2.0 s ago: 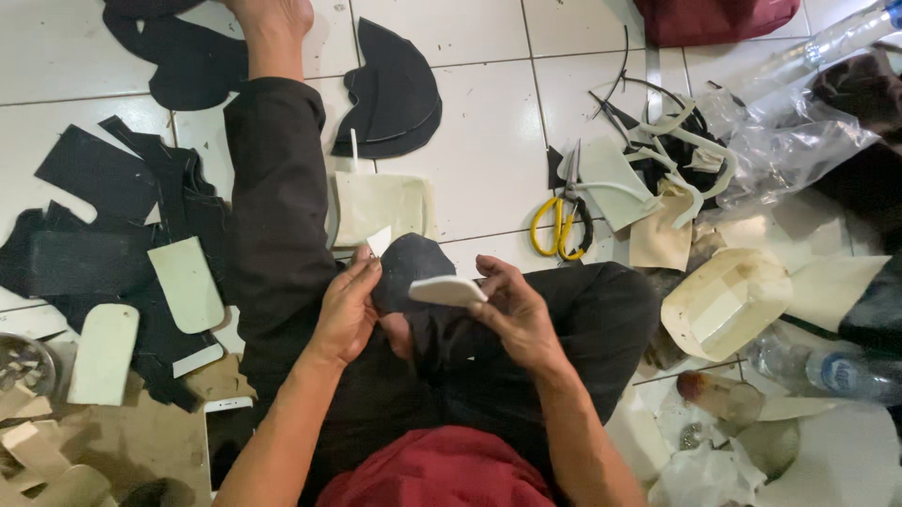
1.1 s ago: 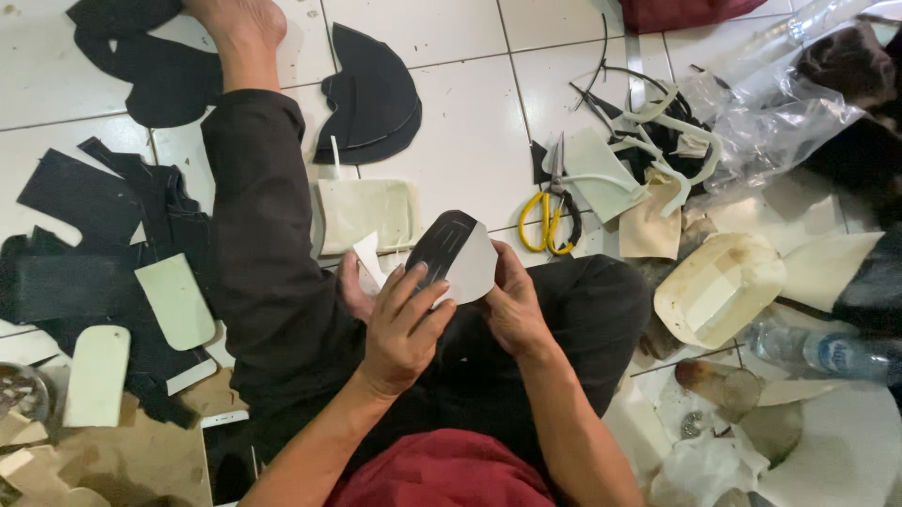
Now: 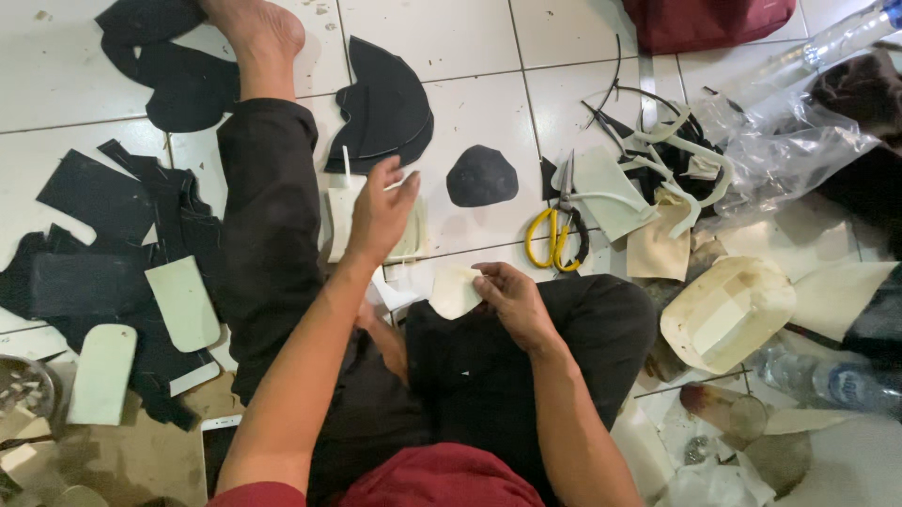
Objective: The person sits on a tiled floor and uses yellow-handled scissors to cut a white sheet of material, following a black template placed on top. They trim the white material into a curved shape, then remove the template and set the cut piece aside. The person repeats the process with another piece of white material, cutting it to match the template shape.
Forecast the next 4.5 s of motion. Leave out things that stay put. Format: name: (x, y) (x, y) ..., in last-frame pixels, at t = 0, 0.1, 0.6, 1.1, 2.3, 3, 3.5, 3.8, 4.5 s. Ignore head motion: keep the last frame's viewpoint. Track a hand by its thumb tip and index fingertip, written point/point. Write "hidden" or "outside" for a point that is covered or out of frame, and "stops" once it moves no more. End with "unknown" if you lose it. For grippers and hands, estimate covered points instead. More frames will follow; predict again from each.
rounded white foam piece: (454, 290) (454, 288) (464, 288) (511, 249) (519, 313) (443, 298) (452, 294) (458, 292) (471, 286)
large square white foam sheet: (375, 223) (381, 226) (393, 226) (398, 227) (511, 213) (355, 225) (429, 290) (451, 309) (457, 225)
curved white foam offcut: (390, 292) (390, 292) (390, 292) (456, 281) (524, 288) (456, 243) (416, 199) stops
left hand: (420, 176)/(397, 162) (381, 200)/(357, 184) (381, 240)/(350, 212) (394, 244)/(380, 235) (466, 232)/(471, 214) (328, 238)/(332, 216) (389, 277)/(390, 264) (417, 290)/(422, 289) (425, 236)/(426, 235)
right hand: (476, 281)/(475, 269) (475, 276)/(477, 267) (487, 267)/(481, 268) (528, 258)/(531, 252) (591, 281)/(527, 287) (471, 293)/(463, 287) (443, 306)/(439, 294) (459, 294)/(437, 285) (508, 276)/(481, 281)

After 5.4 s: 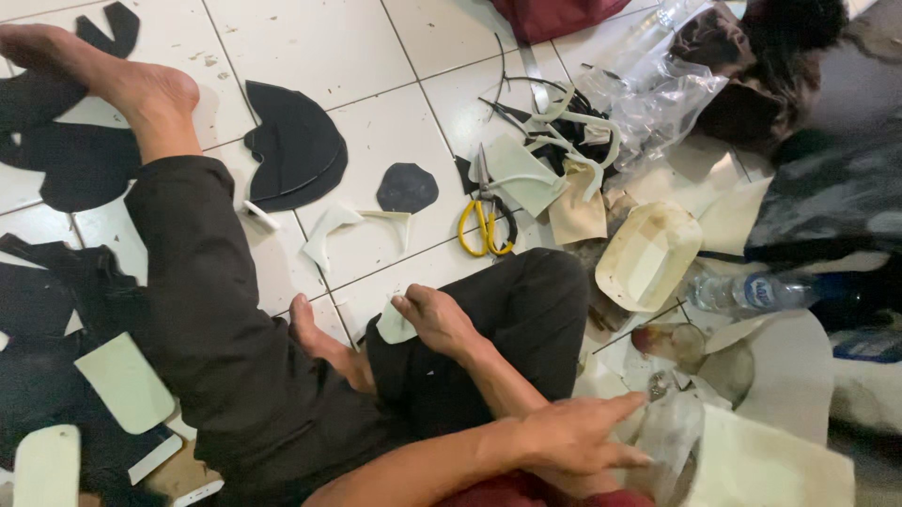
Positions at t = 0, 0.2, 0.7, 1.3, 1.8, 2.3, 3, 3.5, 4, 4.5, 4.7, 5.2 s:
rounded white foam piece: (396, 321) (398, 323) (461, 222) (516, 166) (515, 170) (469, 237) (420, 308) (412, 314) (415, 306) (398, 358) (389, 386) (397, 401)
large square white foam sheet: (768, 468) (756, 490) hidden hidden hidden hidden hidden hidden hidden hidden hidden hidden
rectangular white foam sheet: (519, 176) (519, 176) (519, 176) (515, 172) (503, 156) (417, 349) (411, 306) (404, 314) (424, 323) (390, 307) (371, 379) (398, 408)
curved white foam offcut: (345, 223) (345, 223) (345, 223) (345, 223) (345, 223) (345, 223) (345, 223) (373, 198) (622, 107) (611, 130) stops
left hand: (647, 424)/(653, 407) (551, 359)/(560, 349) (383, 314)/(377, 306) (387, 304)/(386, 299) (395, 289)/(379, 268) (401, 306)/(404, 305) (375, 213)/(370, 220) (356, 244)/(345, 228) (533, 168)/(508, 119) (414, 285)/(410, 287) (393, 261)/(373, 298) (483, 258)/(465, 179)
right hand: (395, 300)/(422, 313) (410, 282)/(406, 320) (461, 210)/(470, 205) (512, 152)/(524, 156) (532, 142)/(528, 157) (397, 340)/(403, 337) (427, 285)/(427, 291) (411, 288)/(412, 297) (407, 274)/(404, 280) (390, 325)/(406, 325) (384, 368)/(389, 366) (396, 372)/(396, 376)

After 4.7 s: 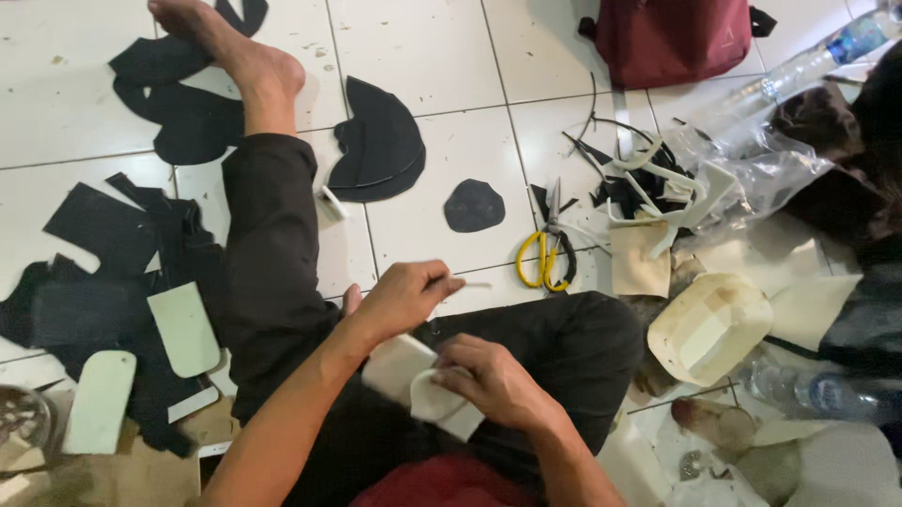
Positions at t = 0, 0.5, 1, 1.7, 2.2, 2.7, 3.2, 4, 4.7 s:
rounded white foam piece: (434, 396) (433, 411) (409, 374) (503, 323) (431, 317) (432, 315) (433, 315) (403, 297) (409, 301)
rectangular white foam sheet: (419, 384) (431, 420) (396, 361) (391, 316) (437, 298) (431, 308) (432, 308) (428, 290) (439, 287)
left hand: (464, 276)/(438, 307) (560, 297)/(560, 216) (394, 320)/(403, 327) (374, 289)/(370, 281) (403, 309)/(405, 296) (380, 307)/(402, 293) (381, 306)/(404, 290) (387, 307)/(379, 279) (404, 316)/(388, 291)
right hand: (434, 377)/(437, 376) (439, 382)/(437, 386) (431, 356)/(429, 368) (527, 310)/(518, 304) (462, 318)/(463, 306) (455, 316)/(458, 297) (455, 317)/(458, 300) (504, 290)/(487, 284) (442, 304)/(472, 276)

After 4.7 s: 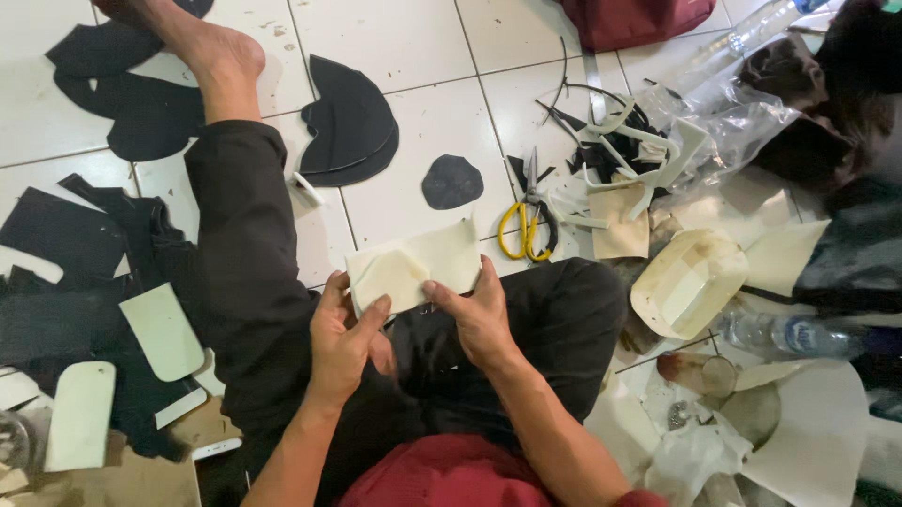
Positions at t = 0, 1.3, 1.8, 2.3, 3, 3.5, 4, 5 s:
rounded white foam piece: (389, 282) (339, 255) (377, 266) (370, 267) (371, 275) (367, 281) (374, 280) (382, 299)
rectangular white foam sheet: (417, 265) (367, 210) (400, 221) (398, 229) (384, 256) (378, 257) (382, 258) (380, 281)
yellow-handled scissors: (528, 214) (441, 325) (440, 327) (445, 323) (448, 316) (437, 343) (440, 338) (439, 327)
left hand: (385, 298)/(366, 274) (350, 256)/(330, 232) (393, 271)/(365, 241) (385, 269)/(363, 242) (382, 285)/(357, 256) (369, 279)/(362, 259) (377, 278)/(367, 256) (390, 297)/(376, 267)
right hand: (422, 281)/(451, 251) (438, 329)/(398, 320) (425, 336)/(412, 334) (434, 328)/(436, 344) (438, 320)/(445, 348) (432, 360)/(409, 344) (424, 347)/(417, 347) (425, 341)/(418, 327)

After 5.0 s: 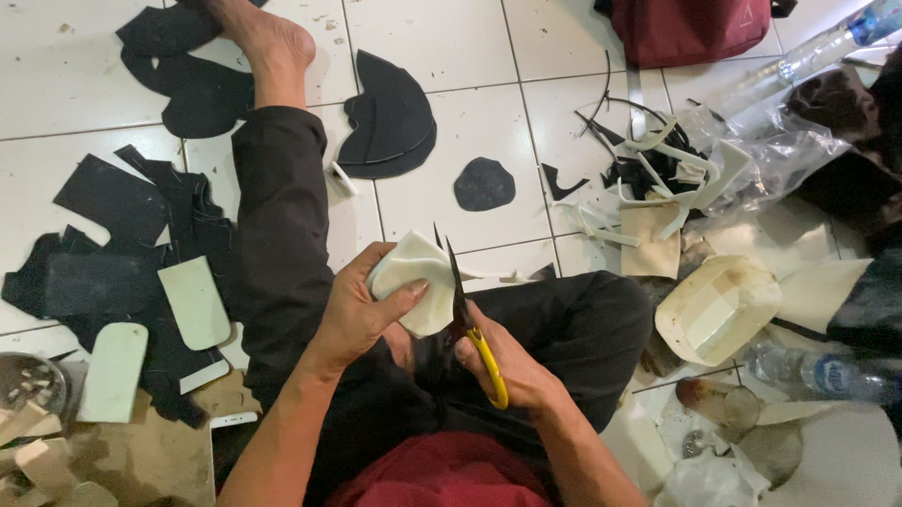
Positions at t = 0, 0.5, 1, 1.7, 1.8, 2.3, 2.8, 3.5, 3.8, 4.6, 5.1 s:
rounded white foam piece: (417, 292) (417, 293) (414, 296) (403, 265) (402, 265) (407, 271) (405, 276) (419, 288) (419, 287) (419, 276) (404, 265)
rectangular white foam sheet: (417, 273) (417, 274) (415, 276) (405, 256) (405, 257) (411, 262) (409, 266) (423, 278) (423, 279) (422, 270) (406, 259)
yellow-handled scissors: (471, 324) (475, 325) (478, 328) (464, 322) (463, 328) (468, 325) (473, 327) (467, 325) (464, 328) (489, 297) (462, 332)
left hand: (425, 290)/(414, 259) (425, 291)/(416, 262) (424, 300)/(417, 269) (410, 259)/(390, 241) (409, 260)/(390, 246) (419, 267)/(405, 257) (414, 271)/(401, 257) (431, 281)/(417, 262) (432, 281)/(423, 260) (432, 279)/(389, 256) (415, 269)/(409, 243)
right hand: (455, 336)/(447, 322) (460, 346)/(455, 316) (461, 338)/(463, 334) (447, 332)/(451, 343) (452, 343)/(444, 344) (452, 336)/(450, 330) (462, 338)/(471, 347) (457, 334)/(447, 347) (447, 331)/(444, 349) (467, 306)/(454, 311) (452, 354)/(426, 319)

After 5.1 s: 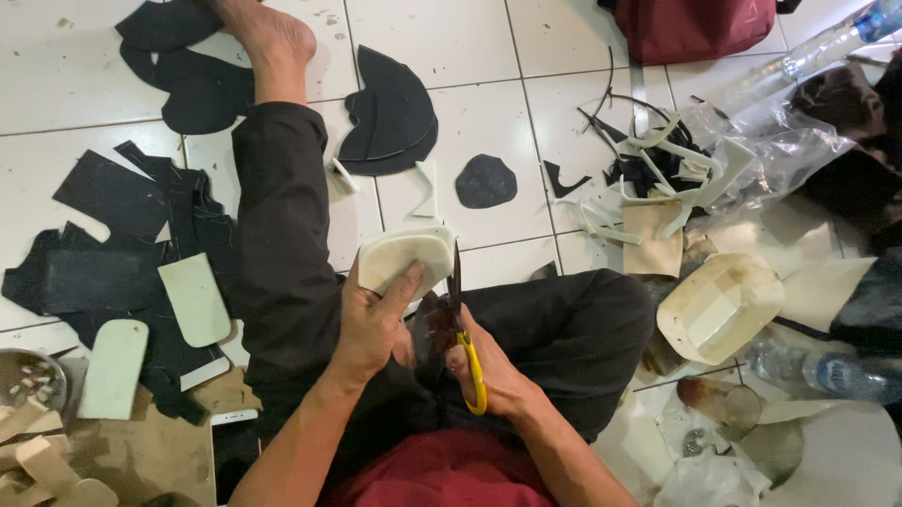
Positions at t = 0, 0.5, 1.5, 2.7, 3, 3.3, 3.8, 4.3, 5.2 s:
rounded white foam piece: (406, 263) (402, 266) (404, 272) (416, 282) (417, 284) (413, 286) (414, 296) (410, 301) (349, 266)
rectangular white foam sheet: (407, 258) (403, 260) (405, 266) (416, 277) (417, 280) (413, 281) (415, 290) (411, 296) (353, 268)
yellow-handled scissors: (464, 331) (468, 326) (473, 321) (469, 326) (472, 324) (469, 327) (472, 325) (485, 330) (528, 231)
left hand: (417, 268)/(410, 241) (419, 263)/(403, 252) (424, 276)/(412, 261) (429, 278)/(422, 265) (432, 283)/(427, 264) (417, 272)/(416, 254) (430, 280)/(429, 259) (425, 287)/(429, 266) (351, 256)/(390, 248)
right hand: (454, 353)/(428, 318) (456, 330)/(448, 341) (461, 337)/(457, 337) (450, 344)/(451, 324) (458, 334)/(463, 341) (453, 346)/(455, 340) (461, 339)/(455, 331) (474, 340)/(485, 347) (512, 241)/(524, 252)

